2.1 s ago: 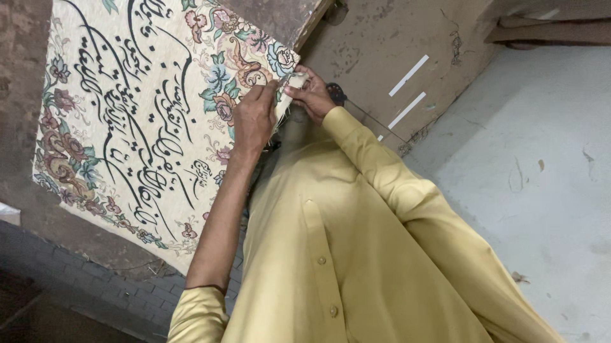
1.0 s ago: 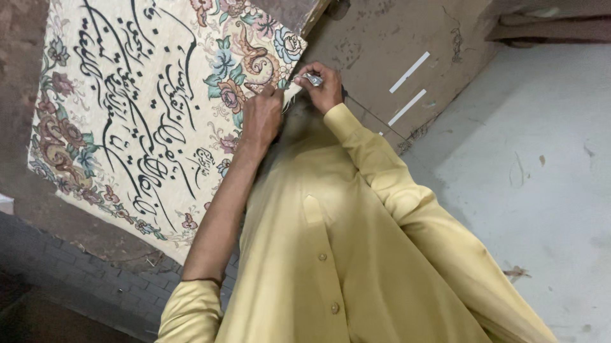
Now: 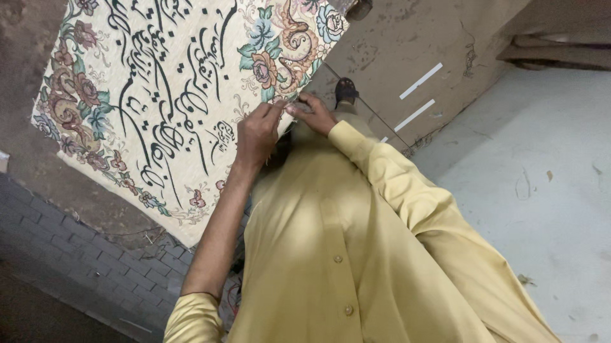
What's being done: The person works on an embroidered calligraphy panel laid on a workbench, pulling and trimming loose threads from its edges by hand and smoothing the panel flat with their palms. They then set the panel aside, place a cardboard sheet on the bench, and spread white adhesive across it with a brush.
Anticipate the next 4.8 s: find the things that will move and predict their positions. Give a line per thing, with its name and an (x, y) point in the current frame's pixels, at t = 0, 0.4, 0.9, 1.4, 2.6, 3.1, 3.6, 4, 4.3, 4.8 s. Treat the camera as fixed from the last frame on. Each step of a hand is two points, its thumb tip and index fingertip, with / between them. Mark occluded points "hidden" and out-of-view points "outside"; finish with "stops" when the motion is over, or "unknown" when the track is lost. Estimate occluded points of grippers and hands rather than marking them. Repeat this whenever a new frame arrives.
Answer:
embroidered calligraphy panel: (177, 78) (176, 77) (178, 85) (179, 84) (169, 127) (171, 137) (181, 140) (180, 153) (176, 161) (182, 172)
small metal blade: (291, 99) (289, 104) hidden hidden hidden (235, 180) (199, 193) (167, 202) (148, 179) (150, 178)
cream fabric edge strip: (288, 117) (292, 116) (297, 113) (287, 127) (272, 156) (259, 169) (230, 198) (224, 210) (223, 211) (220, 213)
left hand: (275, 111)/(282, 99) (273, 121)/(280, 109) (281, 119)/(282, 118) (260, 149)/(261, 150) (255, 160)/(257, 157) (221, 198)/(225, 192) (190, 203)/(191, 200) (159, 210)/(159, 207) (142, 187)/(140, 185) (147, 186)/(140, 184)
right hand: (278, 107)/(280, 93) (284, 111)/(287, 106) (288, 111)/(290, 107) (295, 114)/(298, 109) (259, 153)/(259, 148) (267, 155)/(270, 155) (222, 194)/(231, 178) (231, 186)/(237, 166) (196, 198)/(185, 150) (204, 262)/(185, 230)

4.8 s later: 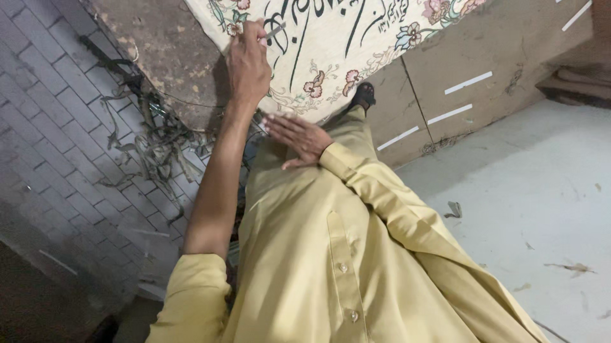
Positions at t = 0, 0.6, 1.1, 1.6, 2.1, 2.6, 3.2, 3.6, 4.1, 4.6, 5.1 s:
embroidered calligraphy panel: (320, 38) (330, 39) (359, 33) (357, 34) (352, 39) (351, 41) (343, 49) (341, 59) (315, 85) (309, 88) (310, 85)
small metal blade: (274, 31) (332, 69) (356, 90) hidden hidden hidden (316, 114) (301, 122) (300, 126) hidden hidden
cream fabric edge strip: (336, 110) (332, 111) (353, 100) (352, 102) (354, 101) (349, 103) (336, 108) (315, 122) (296, 131) (304, 129) (305, 129)
left hand: (263, 43)/(261, 33) (313, 69)/(315, 68) (339, 99)/(346, 94) (334, 100)/(340, 97) (333, 100)/(337, 99) (315, 118)/(320, 114) (293, 129)/(301, 124) (285, 129)/(291, 122) (283, 133)/(295, 125) (288, 134)/(295, 125) (287, 136)/(291, 134)
right hand: (280, 170)/(266, 125) (351, 81)/(366, 72) (341, 98)/(348, 91) (343, 97)/(348, 91) (344, 97)/(347, 94) (346, 100)/(348, 98) (344, 102)/(347, 98) (333, 109)/(347, 86) (293, 127)/(296, 126) (297, 129)/(297, 124) (301, 129)/(301, 123)

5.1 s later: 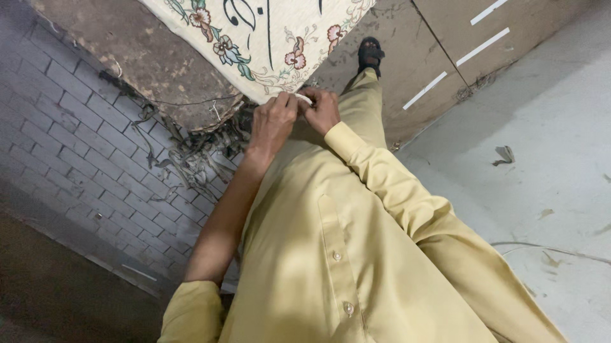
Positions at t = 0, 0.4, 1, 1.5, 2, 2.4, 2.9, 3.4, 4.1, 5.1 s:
embroidered calligraphy panel: (265, 33) (266, 31) (262, 26) (251, 10) (251, 10) outside outside outside outside outside
small metal blade: hidden hidden hidden (264, 141) (202, 139) (140, 137) (248, 29) (244, 28) (244, 21) outside
cream fabric edge strip: (303, 98) (302, 98) (300, 102) (287, 133) (236, 164) hidden hidden hidden hidden hidden
left hand: (284, 110)/(287, 107) (284, 113)/(287, 109) (277, 121)/(280, 116) (252, 150)/(253, 143) (206, 186)/(206, 182) (128, 153)/(137, 147) (232, 27)/(233, 26) (231, 26)/(227, 22) (233, 22)/(231, 21) (168, 1)/outside
right hand: (300, 99)/(299, 93) (301, 99)/(298, 95) (298, 104)/(299, 105) (290, 125)/(291, 117) (284, 152)/(283, 146) (286, 113)/(275, 51) (297, 146)/(278, 110) (291, 61)/(295, 8) outside (351, 36)/(367, 4)

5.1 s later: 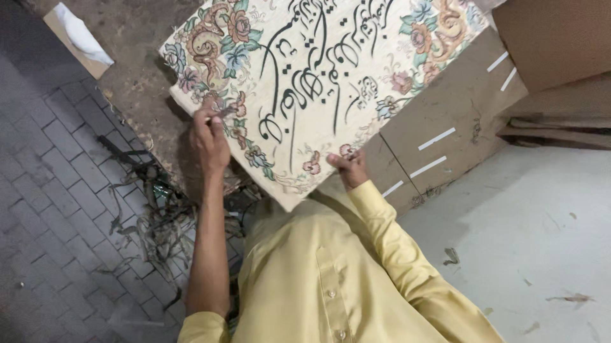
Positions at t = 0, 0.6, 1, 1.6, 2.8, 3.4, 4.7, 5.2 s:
embroidered calligraphy panel: (310, 71) (349, 40) (348, 4) outside outside outside outside outside
small metal blade: (225, 112) hidden hidden hidden (452, 36) (386, 32) (392, 35) (472, 36)
left hand: (215, 119)/(213, 113) (238, 154)/(240, 152) (313, 146)/(314, 142) (313, 135)/(312, 128) (442, 40)/(439, 42) (386, 31)/(383, 31) (389, 37)/(385, 37) (465, 42)/(468, 33)
right hand: (332, 156)/(344, 138) (444, 105)/(446, 69) (433, 27)/(444, 14) (453, 51)/(453, 39) (463, 39)/(462, 39) (388, 26)/outside (464, 43)/(472, 31) (461, 40)/(457, 39)

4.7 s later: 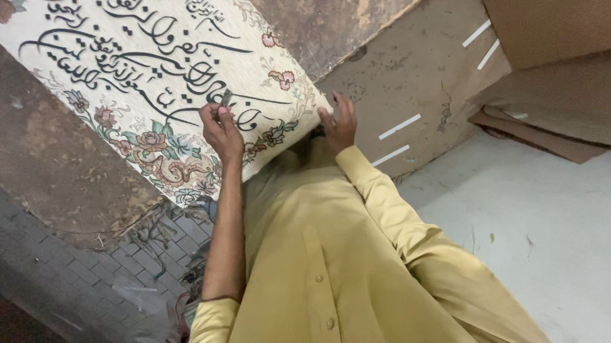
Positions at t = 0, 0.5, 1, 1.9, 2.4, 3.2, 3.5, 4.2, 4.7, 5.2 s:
embroidered calligraphy panel: (158, 67) (158, 58) (168, 57) (171, 57) (174, 57) (165, 62) (159, 62) (156, 68) (151, 76) (152, 78)
small metal blade: (226, 98) (317, 95) (322, 92) (325, 95) hidden hidden (289, 126) (193, 120) (194, 122) (237, 120)
cream fabric edge strip: hidden hidden hidden hidden hidden (314, 115) (307, 119) (303, 124) (303, 124) (275, 152)
left hand: (220, 103)/(219, 102) (309, 103)/(311, 93) (309, 108)/(317, 92) (315, 103)/(316, 101) (321, 102)/(320, 99) (306, 113)/(305, 112) (277, 135)/(280, 130) (180, 126)/(182, 123) (185, 127)/(185, 123) (224, 125)/(228, 123)
right hand: (316, 99)/(332, 79) (316, 92)/(318, 87) (317, 98)/(320, 96) (321, 97)/(322, 91) (320, 96)/(322, 94) (323, 95)/(323, 95) (324, 94)/(326, 94) (202, 143)/(199, 102) (275, 114)/(290, 68) (272, 129)/(286, 108)

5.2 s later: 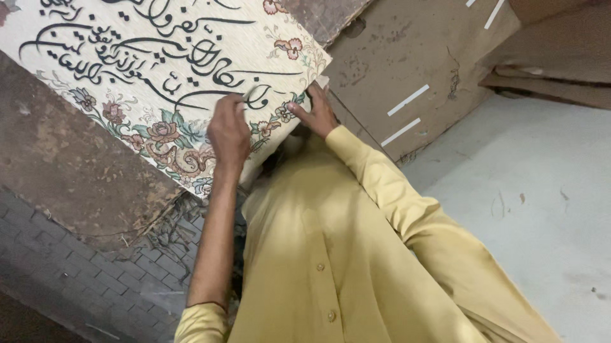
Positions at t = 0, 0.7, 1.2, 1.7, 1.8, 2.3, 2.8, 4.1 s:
embroidered calligraphy panel: (158, 57) (163, 68) (166, 69) (165, 74) (165, 71) (163, 74) (167, 84) (168, 91)
small metal blade: (248, 95) (296, 102) hidden hidden hidden hidden (258, 126) hidden
cream fabric edge strip: (291, 126) (294, 121) (297, 118) (289, 124) (292, 125) (287, 128) (271, 142) (268, 147)
left hand: (236, 101)/(240, 101) (286, 110)/(291, 104) (284, 111)/(288, 109) (278, 120)/(282, 114) (279, 120)/(282, 117) (263, 130)/(266, 127) (243, 138)/(248, 130) (259, 141)/(260, 138)
right hand: (286, 100)/(297, 76) (287, 104)/(292, 98) (290, 102)/(293, 96) (289, 103)/(293, 100) (289, 104)/(292, 101) (294, 106)/(298, 102) (277, 116)/(288, 91) (264, 135)/(263, 128)

